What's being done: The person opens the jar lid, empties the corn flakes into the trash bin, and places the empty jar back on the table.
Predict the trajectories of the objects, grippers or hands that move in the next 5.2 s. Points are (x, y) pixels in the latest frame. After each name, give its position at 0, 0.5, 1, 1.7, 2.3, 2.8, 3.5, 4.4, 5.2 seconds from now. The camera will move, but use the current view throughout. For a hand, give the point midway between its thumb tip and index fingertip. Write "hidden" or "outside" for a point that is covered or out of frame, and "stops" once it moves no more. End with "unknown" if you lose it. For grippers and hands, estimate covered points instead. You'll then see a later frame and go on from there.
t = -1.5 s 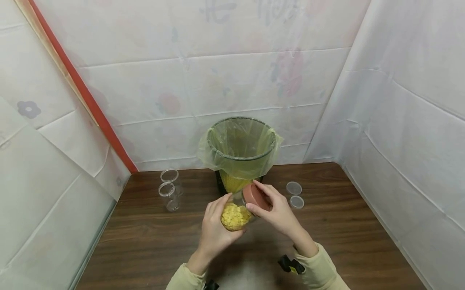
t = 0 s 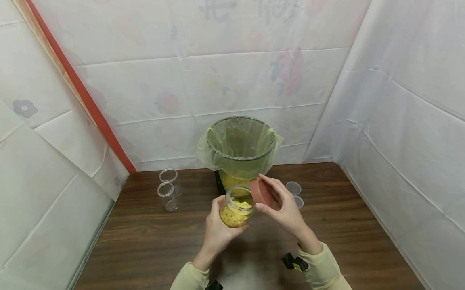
clear plastic jar: (236, 207) (234, 203) (231, 201) (222, 198) (211, 198) (206, 198) (199, 197) stops
reddish-brown jar lid: (264, 195) (266, 195) (272, 199) (279, 206) (286, 210) (292, 214) (297, 214) stops
left hand: (233, 213) (228, 208) (225, 206) (217, 203) (209, 202) (204, 202) (196, 201) stops
right hand: (253, 190) (253, 192) (260, 196) (269, 203) (275, 210) (283, 213) (291, 214) stops

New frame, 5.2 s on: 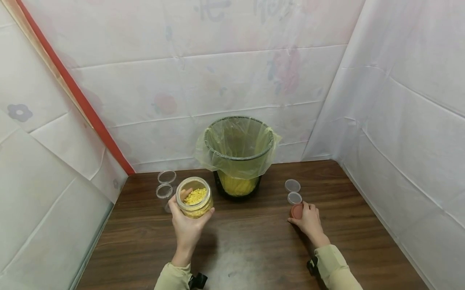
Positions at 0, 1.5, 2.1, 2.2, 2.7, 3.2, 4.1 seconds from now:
clear plastic jar: (195, 197) (195, 173) (201, 158) (201, 157) (203, 150) (203, 146) (205, 143)
left hand: (192, 202) (192, 177) (195, 162) (196, 161) (197, 154) (195, 150) (197, 147)
right hand: (292, 212) (281, 175) (272, 158) (271, 156) (265, 150) stops

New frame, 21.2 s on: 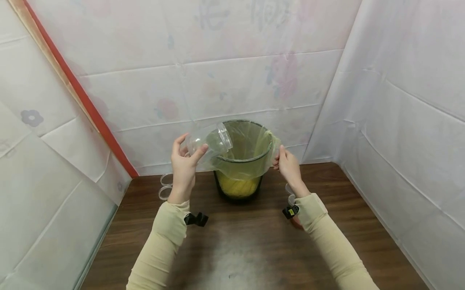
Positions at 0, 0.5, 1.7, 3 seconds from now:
clear plastic jar: (209, 143) (204, 150) (194, 158) (192, 176)
left hand: (191, 139) (187, 150) (184, 160) (185, 179)
right hand: (272, 152) (274, 160) (276, 170) (268, 191)

